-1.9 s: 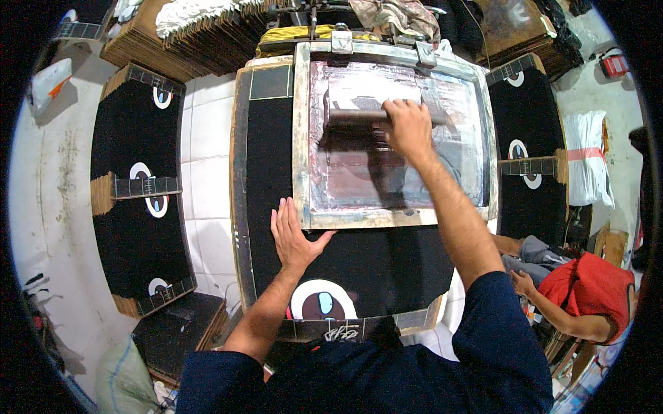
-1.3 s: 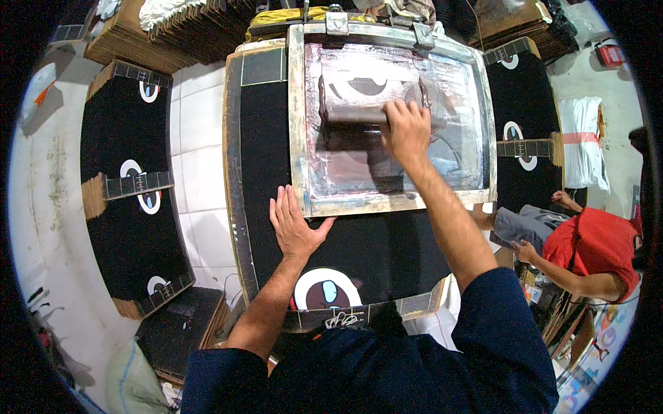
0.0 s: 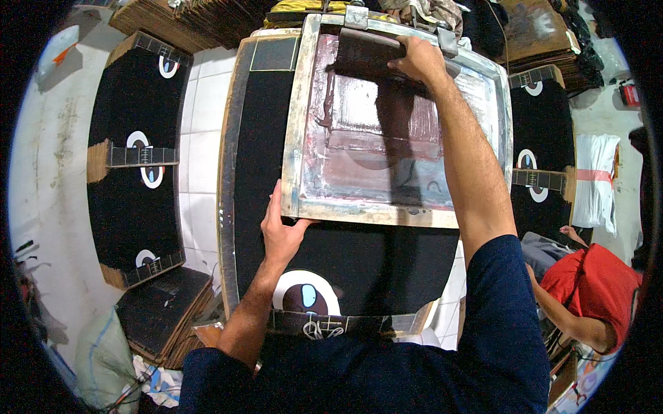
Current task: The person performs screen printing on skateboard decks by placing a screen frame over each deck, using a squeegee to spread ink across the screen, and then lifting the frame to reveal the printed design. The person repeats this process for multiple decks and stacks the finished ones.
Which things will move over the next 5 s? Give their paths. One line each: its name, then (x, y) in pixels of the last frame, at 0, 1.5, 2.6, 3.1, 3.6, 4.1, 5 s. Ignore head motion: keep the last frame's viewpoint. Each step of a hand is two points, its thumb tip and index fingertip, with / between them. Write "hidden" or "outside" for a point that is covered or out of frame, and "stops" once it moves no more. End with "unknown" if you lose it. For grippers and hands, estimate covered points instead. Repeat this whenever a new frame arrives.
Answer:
wooden screen printing frame: (394, 126) (486, 3) (503, 13) (509, 13) (511, 15) (514, 22) (508, 8)
board with black eye-print fabric: hidden hidden (164, 318) (248, 327) (277, 233) (289, 191) (336, 218)
left hand: (315, 215)/(279, 181) (242, 276)/(246, 271) (143, 272)/(140, 270) (357, 384)/(359, 377) (330, 298)/(310, 282) (196, 275)/(207, 280) (247, 291)/(231, 284)

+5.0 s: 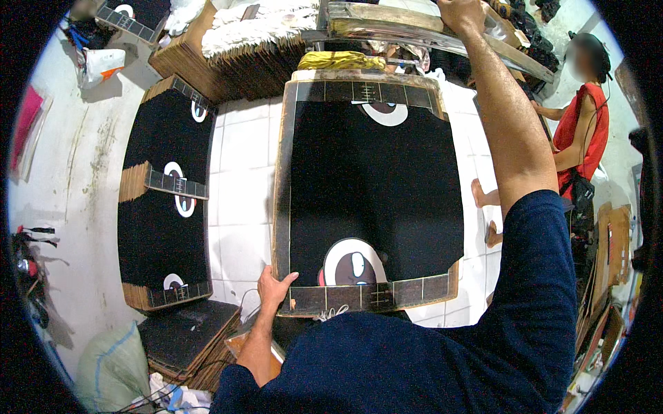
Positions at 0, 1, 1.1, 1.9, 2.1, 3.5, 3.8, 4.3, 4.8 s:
ink-stained squeegee: hidden hidden hidden (408, 121) (400, 96) (394, 105) (394, 99) (389, 98) (383, 91)
wooden screen printing frame: (435, 33) (438, 29) (440, 24) (409, 124) (404, 125) (401, 128) (403, 125) (397, 123) (396, 123)
left hand: (295, 274)/(277, 272) (294, 263)/(267, 258) (296, 262)/(270, 258) (324, 173)/(327, 179) (357, 190)/(323, 166) (357, 197)/(328, 165) (358, 191)/(325, 165) (355, 196)/(324, 171) (356, 199)/(329, 172)
right hand: outside outside outside (404, 145)/(402, 126) (399, 120)/(396, 102) (401, 132)/(398, 122) (402, 121)/(400, 110) (402, 123)/(402, 111) (402, 111)/(397, 101)

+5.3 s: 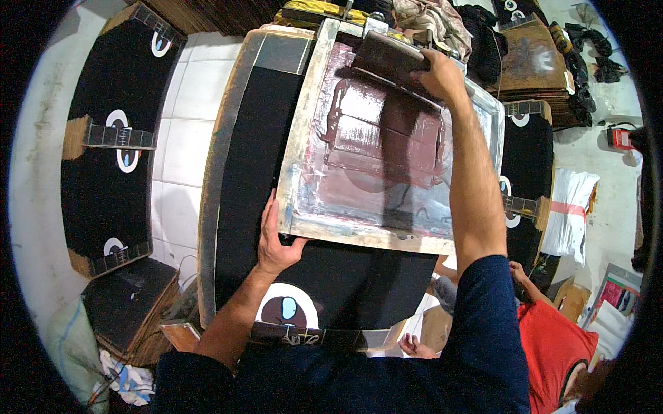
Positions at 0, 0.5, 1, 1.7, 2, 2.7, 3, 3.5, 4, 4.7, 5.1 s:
wooden screen printing frame: (392, 143) (396, 151) (459, 132) (507, 61) (490, 127) (399, 144) (394, 148) (405, 152) (401, 145) (405, 135) (405, 135)
thin metal ink spatula: hidden hidden hidden hidden hidden hidden (384, 254) (455, 268) (391, 248) (396, 260) hidden
left hand: (306, 232)/(275, 199) (310, 226)/(281, 195) (350, 195)/(237, 85) (267, 209)/(241, 165) (300, 171)/(316, 121) (241, 185)/(259, 185) (234, 185)/(252, 186) (257, 190)/(271, 189) (302, 188)/(322, 193) (203, 195)/(199, 192) (149, 208)/(148, 204)
right hand: (412, 74)/(420, 53) (389, 176)/(405, 168) (529, 140)/(535, 139) unknown

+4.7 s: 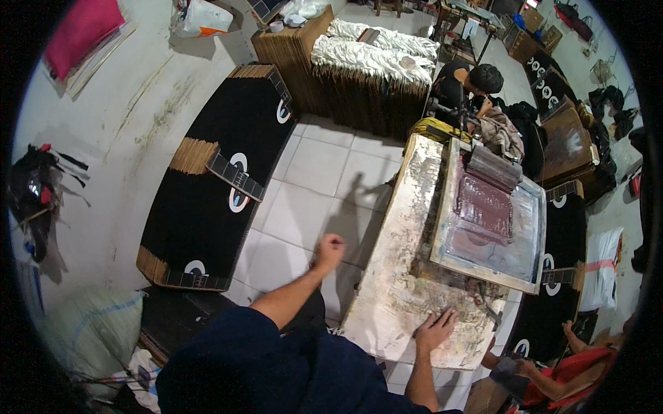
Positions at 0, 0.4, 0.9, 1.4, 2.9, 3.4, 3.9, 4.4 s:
stack of boards with black fabric: (243, 126) (243, 126) (243, 126) (243, 126) (243, 126) (256, 125) (268, 136) (264, 142)
stack of boards with black fabric: (202, 223) (202, 223) (202, 223) (202, 223) (202, 223) (202, 223) (195, 234) (189, 237)
left hand: (343, 245)/(340, 242) (258, 248)/(258, 245) (241, 204)/(241, 196) (276, 254)/(276, 259) (241, 190)/(244, 194) (226, 192)/(219, 203) (201, 188)/(192, 201) (200, 194)/(190, 204)
right hand: (433, 315)/(452, 309) (438, 294)/(448, 291) (373, 249)/(377, 246) (382, 166)/(381, 172) (288, 90)/(281, 80) (279, 81)/(270, 71) (298, 74)/(287, 73) (306, 75)/(297, 77)

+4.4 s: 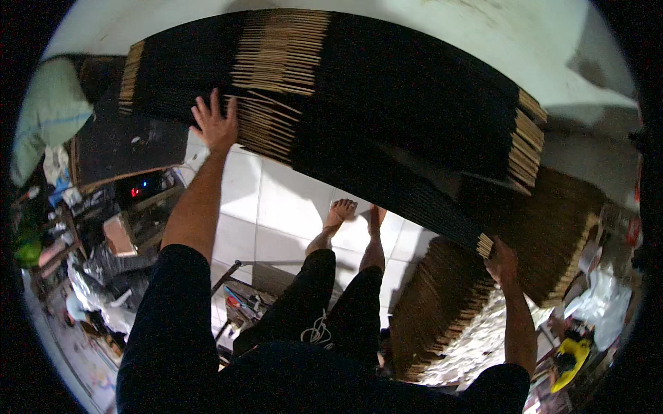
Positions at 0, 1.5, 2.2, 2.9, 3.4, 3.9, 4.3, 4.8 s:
stack of boards with black fabric: (368, 181) (345, 236) (351, 244) (333, 232) (330, 238) (330, 246) (336, 247) (344, 242)
stack of boards with black fabric: (181, 109) (183, 104) (186, 99) (177, 109) (176, 119) (175, 132) (191, 132) (213, 102)
left hand: (233, 101)/(213, 90) (216, 124)/(208, 105) (198, 123)/(206, 110) (213, 127)/(201, 111) (219, 134)/(207, 115) (210, 145)/(198, 128) (218, 129)/(203, 113) (235, 83)/(214, 73)
right hand: (487, 260)/(494, 238) (429, 323)/(443, 309) (443, 307)/(440, 304) (433, 302)/(425, 308) (426, 312)/(419, 318) (423, 317)/(421, 323) (418, 327)/(406, 328) (401, 337)/(389, 333)

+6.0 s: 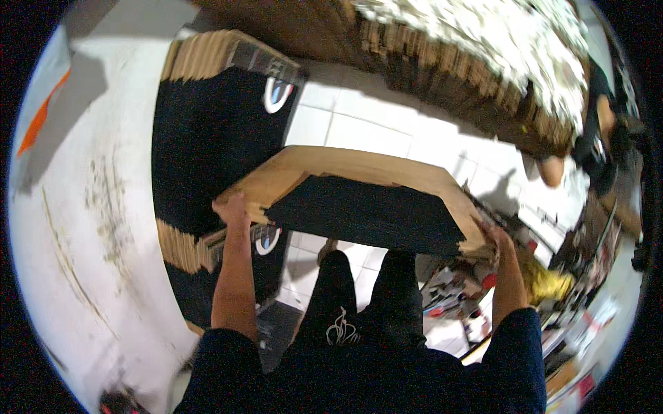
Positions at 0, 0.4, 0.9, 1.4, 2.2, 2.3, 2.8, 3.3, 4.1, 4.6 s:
stack of boards with black fabric: (357, 205) (354, 233) (349, 264) (381, 300) (414, 303) stops
stack of boards with black fabric: (233, 279) (233, 279) (233, 279) (233, 279) (233, 279) (233, 279) (233, 279) (224, 290) (307, 284) (291, 297)
left hand: (239, 192)/(220, 194) (234, 196)/(231, 186) (297, 172)/(285, 148) (433, 233)/(438, 208) (334, 287)/(329, 265) (284, 293)/(271, 279) (273, 331)/(268, 322) (286, 347)/(285, 342) (248, 350)/(256, 340) (250, 339)/(264, 336)
right hand: (475, 218)/(477, 218) (443, 267)/(442, 263) (367, 330)/(366, 326) (360, 352)/(351, 345) (364, 357)/(357, 351) (352, 352)/(347, 349) (447, 273)/(453, 266) (219, 226)/(216, 212) (275, 229)/(302, 224) (297, 249)/(329, 237)

